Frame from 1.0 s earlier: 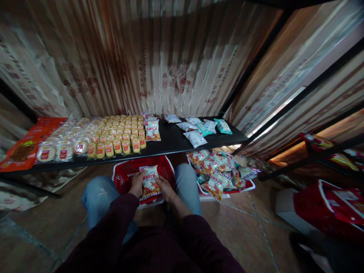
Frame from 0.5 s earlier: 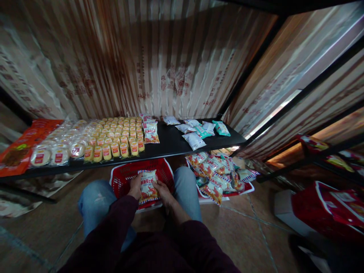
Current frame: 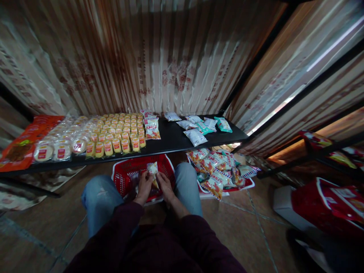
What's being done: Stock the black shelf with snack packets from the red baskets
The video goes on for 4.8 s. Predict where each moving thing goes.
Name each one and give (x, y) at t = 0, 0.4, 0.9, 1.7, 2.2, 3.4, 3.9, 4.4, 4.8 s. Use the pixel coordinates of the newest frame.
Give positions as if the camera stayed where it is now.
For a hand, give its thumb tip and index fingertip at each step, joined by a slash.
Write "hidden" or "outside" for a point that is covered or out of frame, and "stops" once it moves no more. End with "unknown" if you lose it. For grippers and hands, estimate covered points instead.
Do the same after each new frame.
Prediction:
white and orange snack packet with striped edges: (153, 174) (146, 177) (152, 177) (155, 176) (158, 173) (159, 165) (159, 160) (159, 153) (159, 147)
left hand: (153, 175)/(151, 173) (146, 174)/(145, 172) (151, 175)/(151, 174) (151, 177)/(151, 175) (152, 175)/(152, 171) (156, 169)/(154, 166) (157, 164)/(155, 160) (157, 156)/(154, 155) (156, 151)/(152, 150)
right hand: (157, 174)/(156, 173) (157, 175)/(156, 173) (158, 174)/(156, 174) (159, 173)/(156, 173) (159, 174)/(160, 169) (166, 165)/(162, 166) (168, 159)/(163, 162) (167, 158)/(164, 157) (165, 152)/(163, 151)

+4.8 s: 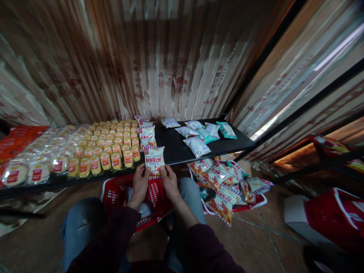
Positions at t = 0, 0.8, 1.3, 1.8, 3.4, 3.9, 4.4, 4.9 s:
white and orange snack packet with striped edges: (154, 162) (156, 156) (153, 146) (150, 144) (148, 150) stops
white and orange snack packet with striped edges: hidden hidden hidden hidden (129, 197) (133, 193) (137, 190) (141, 203)
left hand: (150, 167)/(146, 165) (152, 167)/(149, 164) (153, 162)/(149, 152) (151, 163)/(150, 152) (142, 200)/(141, 197) unknown
right hand: (161, 167)/(159, 165) (164, 162)/(161, 160) (159, 151)/(158, 150) (157, 149)/(156, 148) (142, 197)/(144, 199) unknown

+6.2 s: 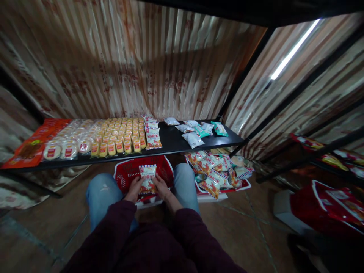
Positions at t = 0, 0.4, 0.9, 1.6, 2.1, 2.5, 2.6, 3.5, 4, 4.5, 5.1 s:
white and orange snack packet with striped edges: (147, 180) (149, 178) (151, 179) (158, 170) (160, 162) (161, 158) (161, 158) (166, 156) (162, 158) (159, 158) (162, 156)
left hand: (147, 177)/(146, 177) (146, 169)/(146, 173) (147, 171)/(147, 176) (153, 169)/(151, 168) (156, 161)/(153, 162) (156, 157)/(154, 159) (157, 157)/(154, 159) (159, 158)/(157, 158) (162, 159)/(158, 157) (162, 167)/(159, 161) (160, 156)/(160, 154)
right hand: (153, 177)/(152, 176) (153, 176)/(152, 175) (154, 172)/(153, 174) (163, 168)/(160, 167) (167, 161)/(163, 159) (165, 162)/(164, 158) (165, 162)/(165, 158) (169, 161)/(170, 157) (166, 166)/(166, 158) (168, 165)/(166, 158) (168, 166)/(170, 156)

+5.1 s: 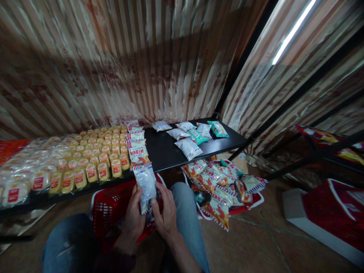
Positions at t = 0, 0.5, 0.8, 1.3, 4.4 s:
white and orange snack packet with striped edges: (146, 184) (154, 183) (156, 181) (165, 154) hidden
left hand: (142, 187)/(144, 180) (143, 186)/(145, 176) (146, 185)/(147, 173) (164, 167)/(161, 157) unknown
right hand: (154, 200)/(157, 185) (152, 201)/(162, 180) (155, 196)/(163, 178) (174, 160)/(170, 157) unknown

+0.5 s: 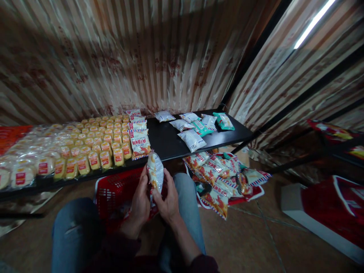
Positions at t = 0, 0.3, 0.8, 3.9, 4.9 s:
white and orange snack packet with striped edges: (155, 172) (158, 170) (167, 144) hidden (150, 116)
left hand: (145, 174)/(146, 165) (148, 174)/(149, 163) (166, 157)/(163, 147) unknown
right hand: (153, 189)/(163, 169) (157, 184)/(165, 167) (177, 150)/(172, 148) unknown

